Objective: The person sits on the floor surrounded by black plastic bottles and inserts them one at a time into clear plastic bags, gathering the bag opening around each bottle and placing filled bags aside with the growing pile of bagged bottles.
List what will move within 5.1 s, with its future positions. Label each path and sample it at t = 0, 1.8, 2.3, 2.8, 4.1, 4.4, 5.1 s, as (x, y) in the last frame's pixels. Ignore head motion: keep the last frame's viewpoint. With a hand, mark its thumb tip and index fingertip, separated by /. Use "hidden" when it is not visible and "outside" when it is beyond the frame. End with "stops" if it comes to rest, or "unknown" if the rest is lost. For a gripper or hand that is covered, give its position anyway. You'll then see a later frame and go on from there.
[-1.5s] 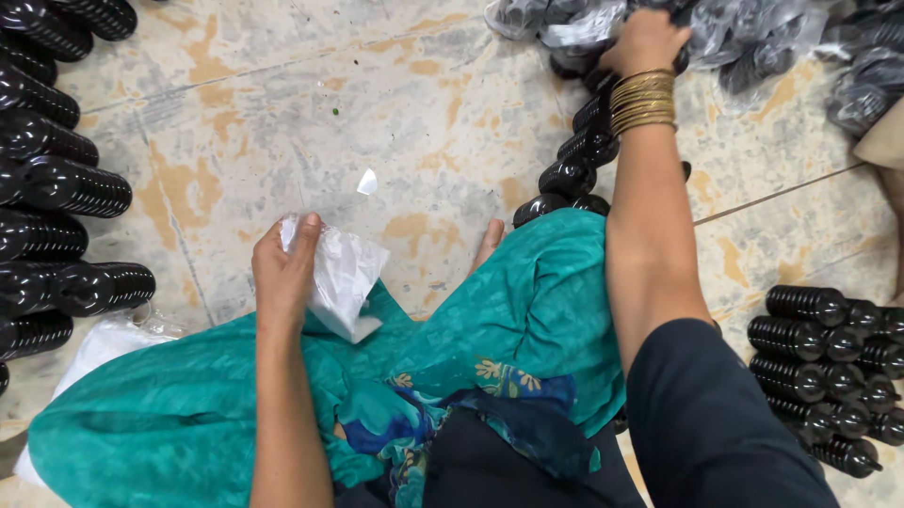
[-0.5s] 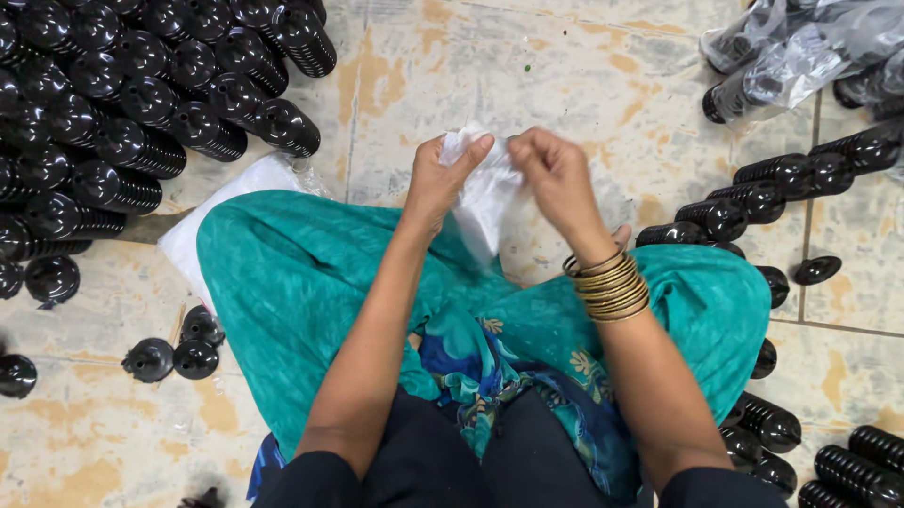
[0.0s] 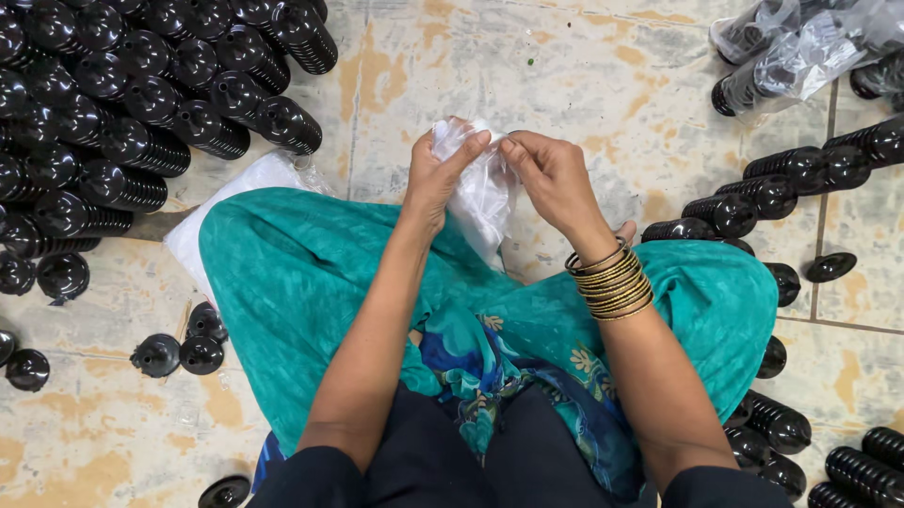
bunch of clear plastic bags: (477, 190) (470, 204) (430, 189) (447, 212) (459, 230) (473, 208) (469, 195)
black ribbed plastic bottle: hidden (491, 164) (465, 154) (464, 169) hidden (726, 29) (726, 29)
black ribbed plastic bottle: (759, 196) (759, 196) (759, 196) (759, 196) (759, 196) (676, 178) (496, 138)
black ribbed plastic bottle: (784, 169) (784, 169) (784, 169) (784, 169) (784, 169) (818, 128) (641, 158)
clear plastic bag: hidden (480, 164) (446, 154) (455, 175) hidden (731, 24) (731, 24)
left hand: (483, 139)/(476, 132) (482, 146)/(461, 143) (459, 103)/(468, 116) (446, 138)/(453, 147) (487, 170)/(473, 176) (475, 144)/(475, 154) (471, 136)/(470, 136)
right hand: (504, 144)/(496, 152) (510, 132)/(490, 130) (500, 151)/(498, 126) (488, 154)/(492, 135) unknown

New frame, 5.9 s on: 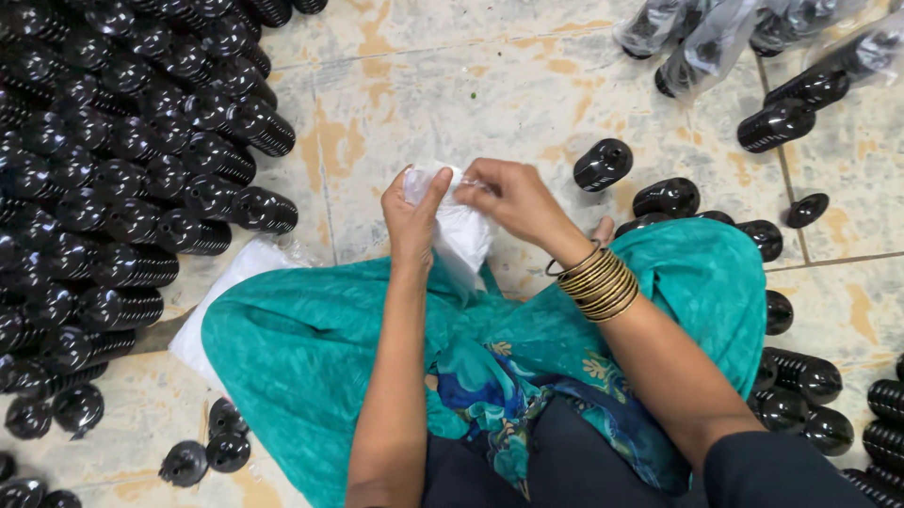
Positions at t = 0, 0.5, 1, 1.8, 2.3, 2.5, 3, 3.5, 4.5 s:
bunch of clear plastic bags: (458, 226) (458, 223) (466, 218) (447, 279) (436, 266) (435, 262) (417, 249) (416, 249) (438, 278)
black ribbed plastic bottle: hidden hidden hidden (466, 190) (466, 190) (466, 190) (452, 207) (447, 208) (452, 219)
clear plastic bag: hidden hidden hidden (491, 217) (446, 220) (445, 224) (433, 209) (432, 203) (448, 216)
left hand: (446, 171)/(437, 185) (438, 171)/(438, 175) (447, 167)/(449, 172) (458, 206)/(468, 210) (428, 205)/(423, 203) (427, 199)/(418, 202) (410, 183)/(408, 195) (409, 188)/(409, 187) (426, 220)/(417, 215)
right hand: (463, 188)/(467, 181) (467, 169)/(467, 177) (472, 164)/(472, 168) (502, 150)/(491, 160) (474, 192)/(460, 166) (467, 190)/(454, 170) (456, 198)/(437, 181) (455, 193)/(445, 181) (470, 208)/(460, 190)

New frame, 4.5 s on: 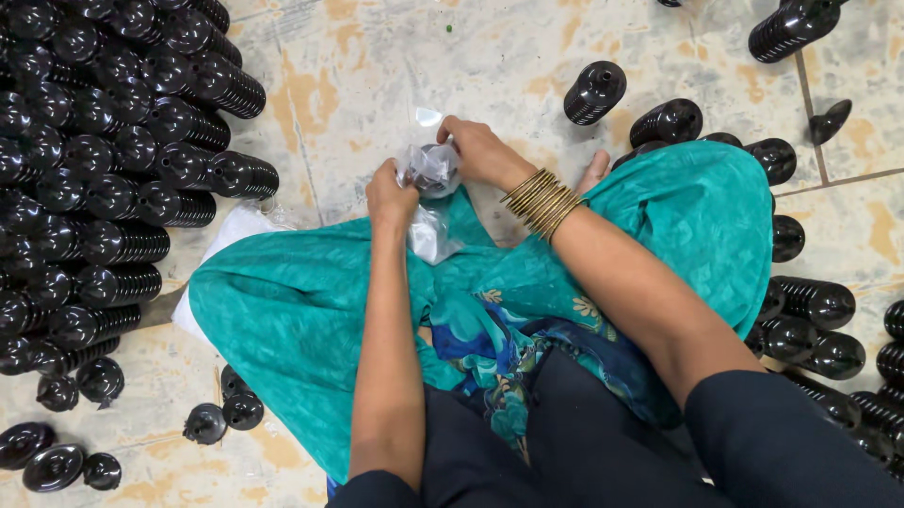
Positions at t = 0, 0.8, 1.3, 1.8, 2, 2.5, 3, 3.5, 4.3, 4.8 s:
bunch of clear plastic bags: (428, 233) (421, 228) (425, 226) (406, 203) (395, 193) (408, 218) (420, 196) (423, 177) (432, 232) (429, 199)
black ribbed plastic bottle: (435, 169) (437, 169) (552, 59) outside stops
black ribbed plastic bottle: (595, 93) (595, 93) (595, 93) (595, 93) (595, 93) (515, 16) (417, 113) stops
black ribbed plastic bottle: (788, 31) (788, 31) (788, 31) (770, 30) (763, 30) (595, 92) stops
clear plastic bag: (434, 167) (431, 162) (547, 56) outside stops
clear plastic bag: hidden hidden hidden hidden hidden hidden hidden hidden (472, 172) (427, 142)
left hand: (409, 173)/(400, 169) (414, 174)/(400, 171) (426, 163)/(416, 168) (379, 132)/(400, 155) (376, 133)/(386, 133) (395, 143)/(384, 148) (407, 130)/(402, 138) (397, 126)/(398, 125) (428, 163)/(436, 161) (403, 122)/(393, 122)
right hand: (456, 156)/(442, 137) (444, 187)/(418, 163) unknown

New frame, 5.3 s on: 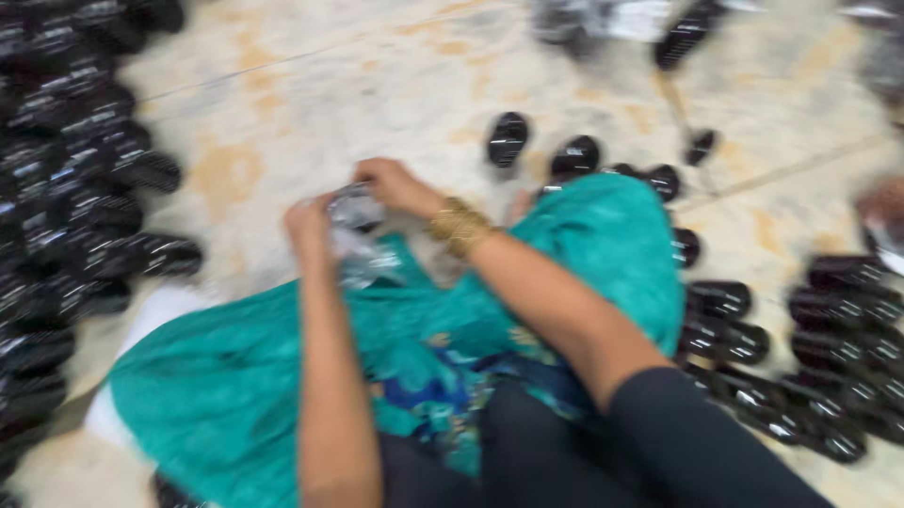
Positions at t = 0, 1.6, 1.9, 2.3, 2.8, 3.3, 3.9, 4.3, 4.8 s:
bunch of clear plastic bags: (364, 260) (376, 272) (377, 254) (366, 236) (371, 242) (373, 233) (378, 274) (380, 264) (367, 257)
black ribbed plastic bottle: (355, 207) hidden (566, 10) stops
black ribbed plastic bottle: (507, 138) (507, 138) (507, 138) (423, 168) (369, 176) (369, 176) (369, 176) (369, 176) (364, 191)
clear plastic bag: (355, 209) hidden (567, 7) stops
left hand: (328, 183)/(330, 194) (361, 205)/(355, 210) (344, 196)/(340, 192) (338, 180)/(342, 182) (350, 178)/(346, 185) (341, 173)/(338, 184) (354, 197)/(364, 202) (355, 203)/(352, 199) (340, 189)/(331, 201)

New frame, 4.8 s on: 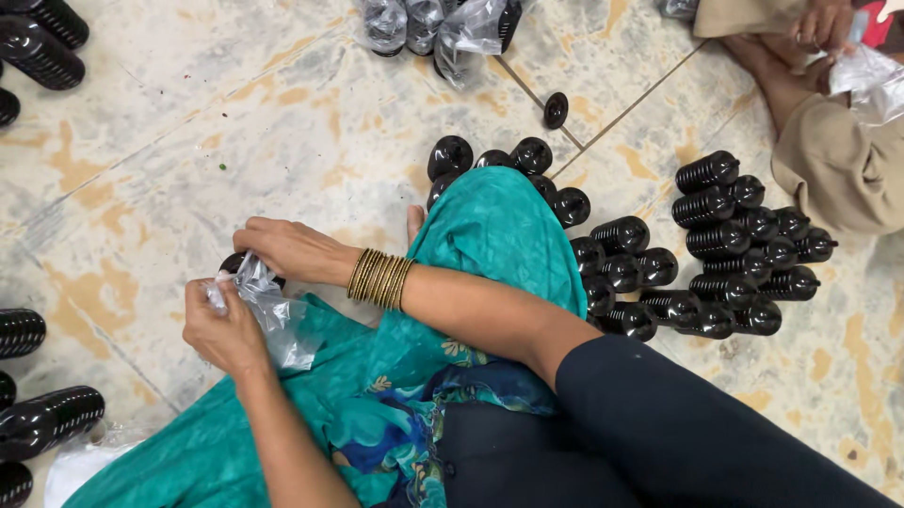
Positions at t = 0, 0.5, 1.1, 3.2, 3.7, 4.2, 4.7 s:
bunch of clear plastic bags: (282, 332) (270, 332) (259, 348) (270, 323) (251, 369) (238, 367) (244, 356)
black ribbed plastic bottle: (246, 272) (255, 281) (246, 293) (470, 64) stops
black ribbed plastic bottle: (506, 23) (506, 23) (506, 23) hidden hidden (515, 88) (339, 139)
clear plastic bag: (260, 289) (250, 286) (246, 293) (468, 62) (473, 55) stops
left hand: (225, 277)/(221, 292) (217, 272)/(220, 291) (214, 307)/(220, 302) (225, 279)/(235, 279) (189, 320)/(205, 330) (192, 324)/(202, 330) (195, 314)/(196, 311)
right hand: (260, 256)/(237, 247) (249, 259)/(231, 256) (248, 264)/(222, 260) (481, 48)/(495, 36) unknown

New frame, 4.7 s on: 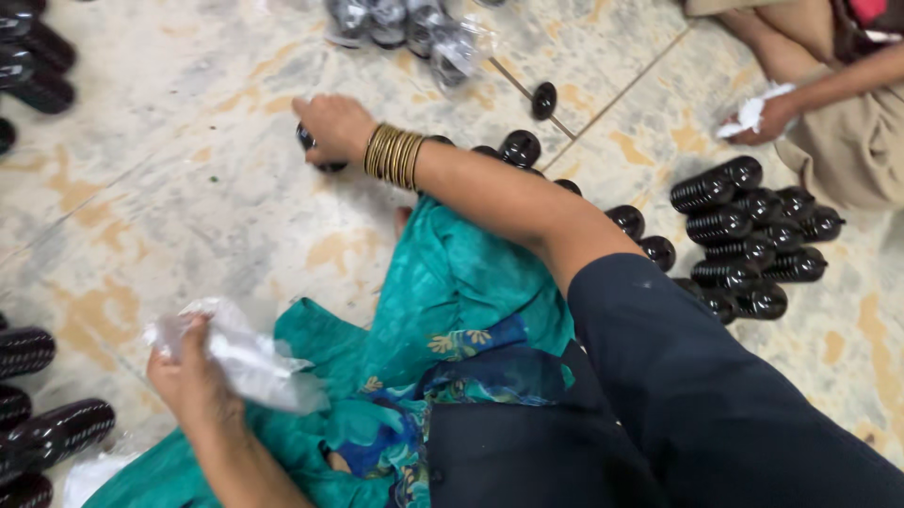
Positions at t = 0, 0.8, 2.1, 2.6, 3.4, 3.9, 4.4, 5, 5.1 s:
bunch of clear plastic bags: (247, 360) (280, 329) (291, 340) (315, 329) (314, 319) (300, 311) (302, 323) (314, 337) (318, 336)
black ribbed plastic bottle: (322, 144) (192, 307) (192, 307) (192, 307) (192, 307) (191, 311) (211, 320) (246, 314) (248, 308)
clear plastic bag: hidden hidden (258, 292) (290, 278) (300, 276) (288, 270) (285, 262) (299, 274) (296, 275)
left hand: (198, 321)/(198, 319) (228, 285)/(230, 291) (223, 297)/(237, 291) (272, 281)/(272, 279) (258, 279)/(260, 277) (231, 255)/(239, 265) (245, 272)/(248, 275) (265, 297)/(260, 300) (268, 299)/(257, 300)
right hand: (303, 159)/(298, 114) (247, 288)/(252, 287) (243, 253)/(244, 265) (302, 239)/(284, 236) (293, 235)/(263, 228) (283, 240)/(255, 240) (278, 264)/(259, 257) (289, 276)/(277, 264) (293, 272)/(279, 252)

